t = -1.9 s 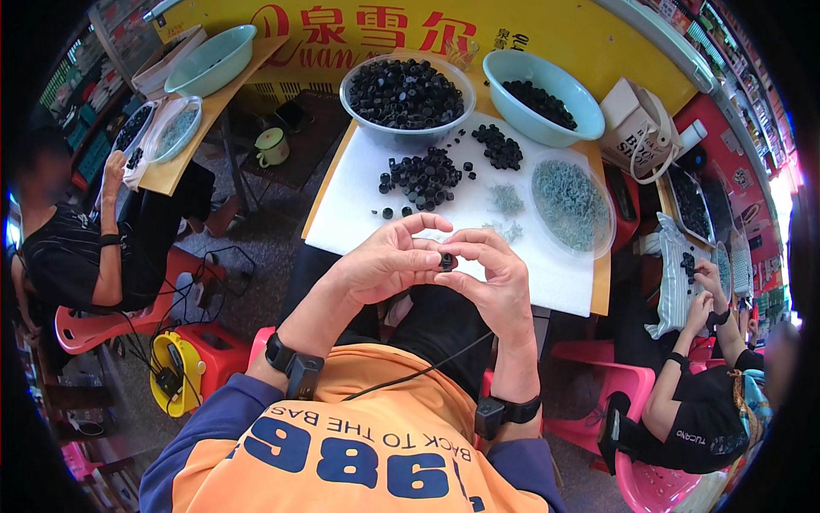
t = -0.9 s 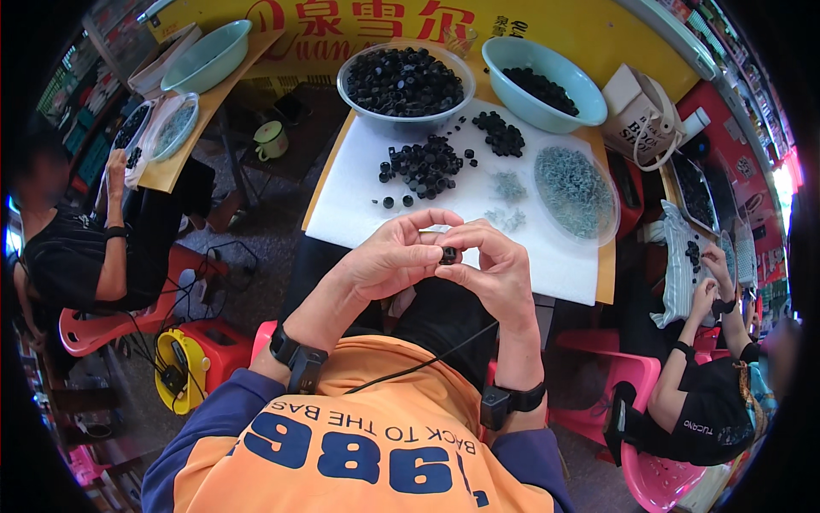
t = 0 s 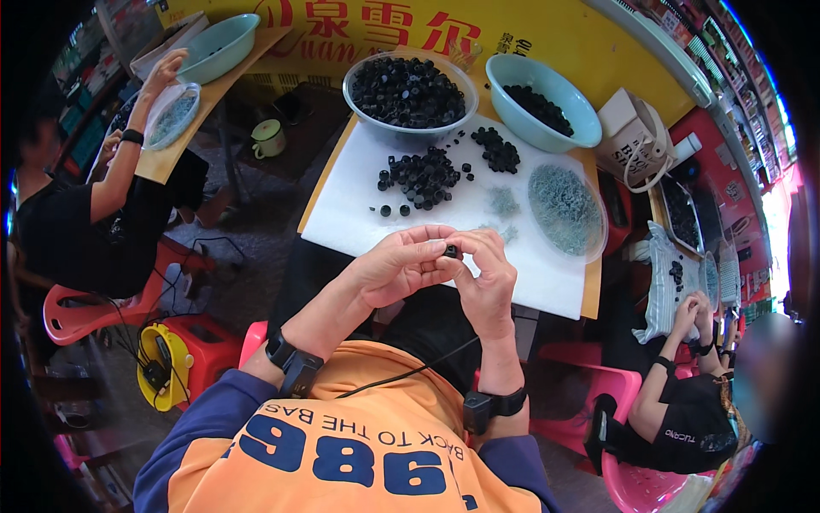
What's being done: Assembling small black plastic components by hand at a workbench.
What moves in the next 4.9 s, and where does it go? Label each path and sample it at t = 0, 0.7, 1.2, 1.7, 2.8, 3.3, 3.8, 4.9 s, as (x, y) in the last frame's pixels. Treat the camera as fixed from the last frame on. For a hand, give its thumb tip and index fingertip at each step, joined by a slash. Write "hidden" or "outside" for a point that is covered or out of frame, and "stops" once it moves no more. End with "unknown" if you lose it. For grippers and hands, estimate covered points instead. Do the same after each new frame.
black plastic cap: (452, 251) (479, 196) hidden hidden hidden hidden hidden hidden
left hand: (439, 241)/(452, 233) (422, 226)/(436, 228) (398, 212)/(411, 210) (440, 240)/(442, 234) (467, 257)/(465, 257) (460, 253)/(458, 253) (459, 245)/(454, 258) (448, 221)/(452, 208)
right hand: (441, 257)/(448, 243) (476, 204)/(475, 192) (480, 176)/(485, 172) (502, 202)/(506, 201) (475, 262)/(468, 247) (465, 266)/(466, 249) (466, 263)/(469, 249) (471, 257)/(475, 243)

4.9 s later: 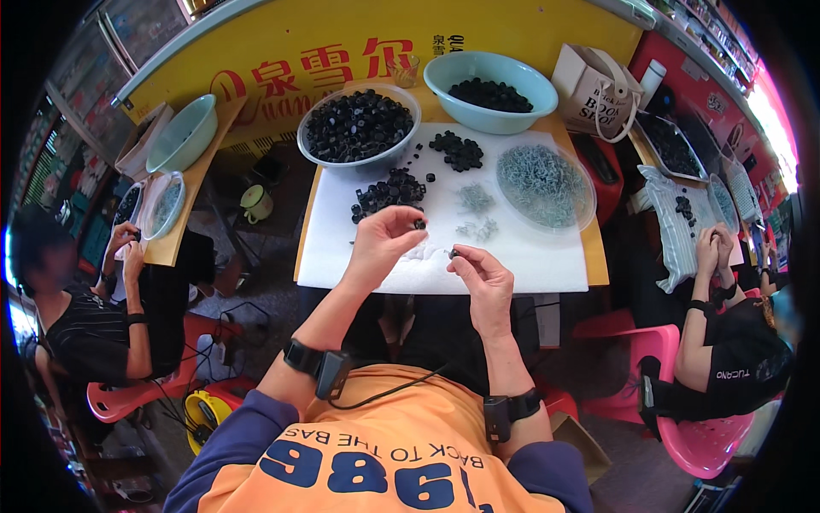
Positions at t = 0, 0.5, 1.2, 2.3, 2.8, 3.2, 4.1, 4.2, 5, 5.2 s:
small black plastic insert: (454, 254) (438, 262) (435, 269) (429, 274) hidden hidden hidden hidden hidden hidden
black plastic cap: (420, 224) (414, 259) (416, 262) (422, 271) (423, 281) (424, 286) (432, 280) (435, 279) hidden hidden
left hand: (422, 232)/(423, 219) (404, 255)/(419, 247) (402, 258)/(413, 249) (408, 264)/(418, 259) (411, 273)/(419, 255) (413, 278)/(425, 260) (417, 274)/(433, 262) (421, 273)/(438, 264) (393, 259)/(405, 254) (395, 258)/(406, 251)
right hand: (454, 260)/(454, 246) (439, 269)/(439, 253) (433, 276)/(436, 264) (426, 282)/(431, 266) (420, 293)/(421, 269) (419, 298)/(422, 275) (425, 288)/(426, 271) (426, 289)/(427, 272) (435, 204)/(437, 196) (428, 214)/(431, 206)

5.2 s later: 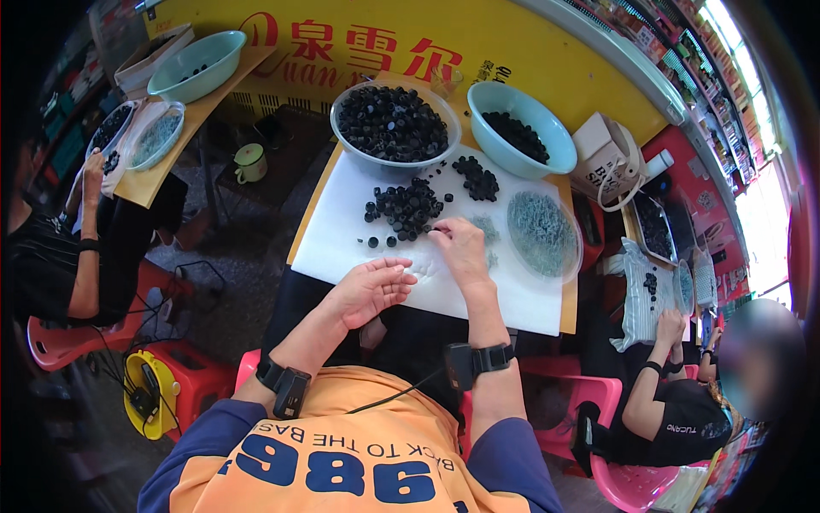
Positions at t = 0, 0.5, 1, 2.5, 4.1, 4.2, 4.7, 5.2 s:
small black plastic insert: hidden hidden (502, 273) (451, 277) (437, 281) (439, 280) (444, 277) (452, 279)
black plastic cap: (391, 241) (391, 241) (391, 241) (391, 241) (391, 241) (391, 241) (387, 237) (413, 261)
left hand: (399, 266)/(408, 262) (452, 250)/(456, 243) (451, 249)/(455, 247) (444, 272)/(446, 270) (430, 276)/(432, 275) (428, 272)/(430, 268) (385, 241)/(387, 233) (413, 266)/(415, 251)
right hand: (434, 230)/(437, 223) (513, 275)/(511, 261) (505, 275)/(504, 268) (455, 282)/(452, 267) (438, 288)/(439, 275) (439, 287)/(441, 274) (443, 284)/(446, 272) (448, 286)/(457, 275)

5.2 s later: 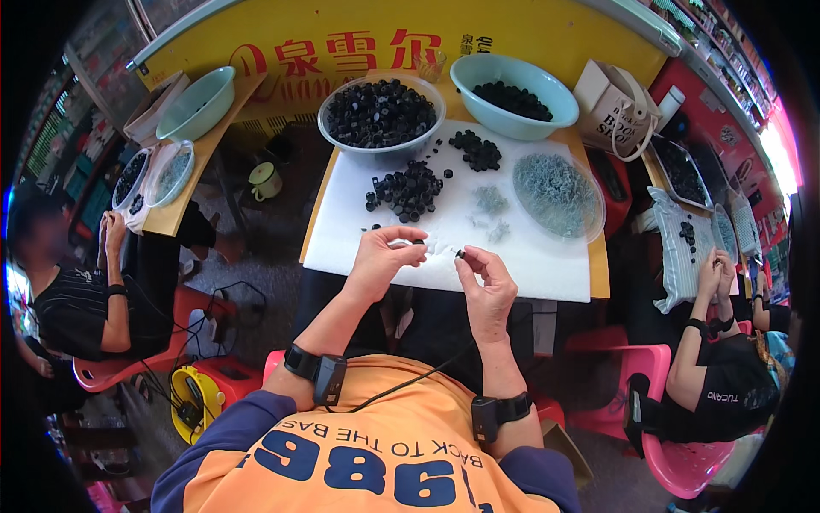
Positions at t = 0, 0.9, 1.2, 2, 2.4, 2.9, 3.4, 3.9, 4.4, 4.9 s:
small black plastic insert: (460, 254) (460, 255) (453, 256) (451, 257) (444, 260) (440, 264) hidden hidden hidden hidden
black plastic cap: (418, 242) (434, 257) (432, 255) (431, 255) (432, 256) (435, 258) (437, 260) (435, 259) (436, 264) (436, 268)
left hand: (419, 247)/(420, 232) (423, 252)/(433, 245) (420, 251)/(431, 243) (420, 250)/(430, 244) (419, 249)/(427, 250) (421, 253)/(429, 251) (422, 255)/(432, 251) (420, 254)/(431, 254) (423, 259)/(431, 255) (425, 262)/(424, 267)
right hand: (457, 261)/(464, 249) (457, 262)/(464, 251) (452, 262)/(456, 249) (448, 265)/(455, 253) (443, 268)/(449, 256) (439, 271)/(445, 259) (436, 274)/(445, 262) (438, 272)/(445, 260) (436, 274)/(446, 254) (434, 280)/(436, 259)

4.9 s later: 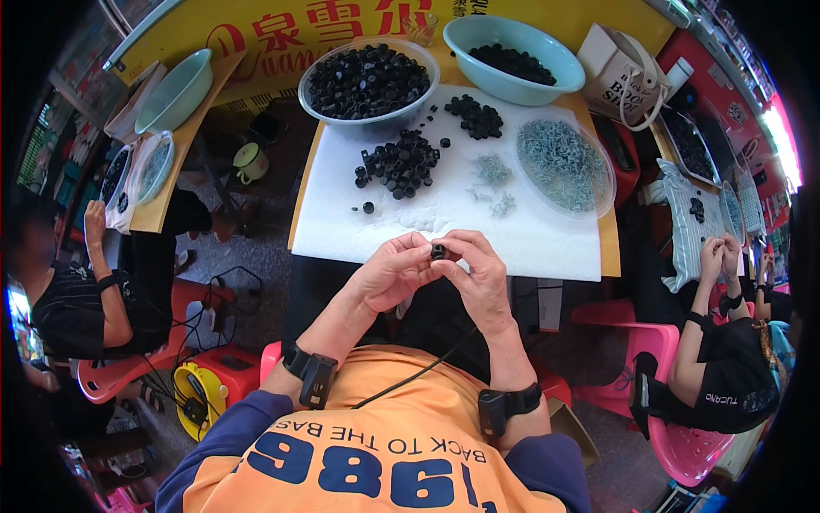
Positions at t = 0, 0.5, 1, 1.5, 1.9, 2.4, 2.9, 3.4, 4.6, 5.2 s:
black plastic cap: (437, 251) (447, 253) (445, 252) (445, 252) (450, 252) (449, 222) (449, 194) (430, 211) hidden hidden
small black plastic insert: hidden hidden hidden hidden hidden hidden hidden hidden (484, 198) (550, 226)
left hand: (424, 244)/(424, 249) (429, 245)/(425, 250) (426, 243)/(425, 241) (428, 245)/(438, 234) (434, 247)/(444, 237) (437, 216)/(450, 204) (437, 190)/(448, 187) (420, 206)/(430, 202) (436, 192)/(438, 187) (459, 200)/(464, 198)
right hand: (434, 264)/(437, 241) (437, 261)/(445, 241) (435, 263)/(441, 242) (433, 259)/(437, 242) (437, 255)/(441, 243) (449, 241)/(463, 212) (443, 206)/(450, 177) (431, 213)/(437, 193) (481, 200)/(485, 197) (550, 232)/(551, 215)

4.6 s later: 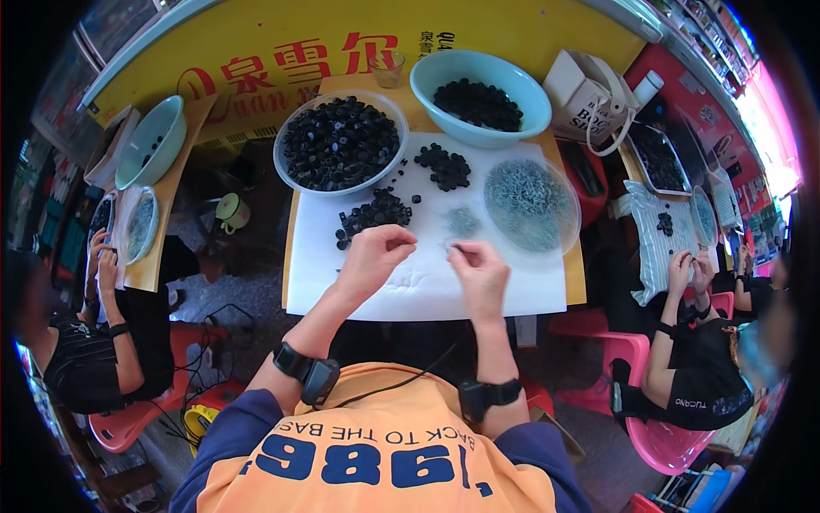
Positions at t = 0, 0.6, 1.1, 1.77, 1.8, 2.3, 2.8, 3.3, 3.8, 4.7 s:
small black plastic insert: (454, 248) (515, 272) (462, 268) (459, 263) (459, 263) (449, 262) (444, 265) (439, 278) (439, 277) (439, 257)
black plastic cap: (349, 268) (349, 268) (349, 268) (349, 268) (349, 268) (349, 268) (349, 268) (349, 268) (365, 263) (402, 251)
left hand: (410, 247)/(411, 242) (431, 247)/(436, 244) (427, 249)/(430, 244) (429, 251)/(434, 246) (427, 251)/(432, 245) (435, 259)/(438, 257) (430, 262)/(429, 260) (425, 273)/(429, 274) (411, 262)/(410, 255) (396, 255)/(404, 237)
right hand: (451, 250)/(455, 246) (514, 277)/(515, 261) (464, 269)/(461, 256) (460, 263)/(451, 253) (463, 262)/(454, 251) (453, 266)/(447, 251) (443, 274)/(441, 256) (442, 285)/(438, 270) (439, 282)/(438, 269) (437, 268)/(437, 248)

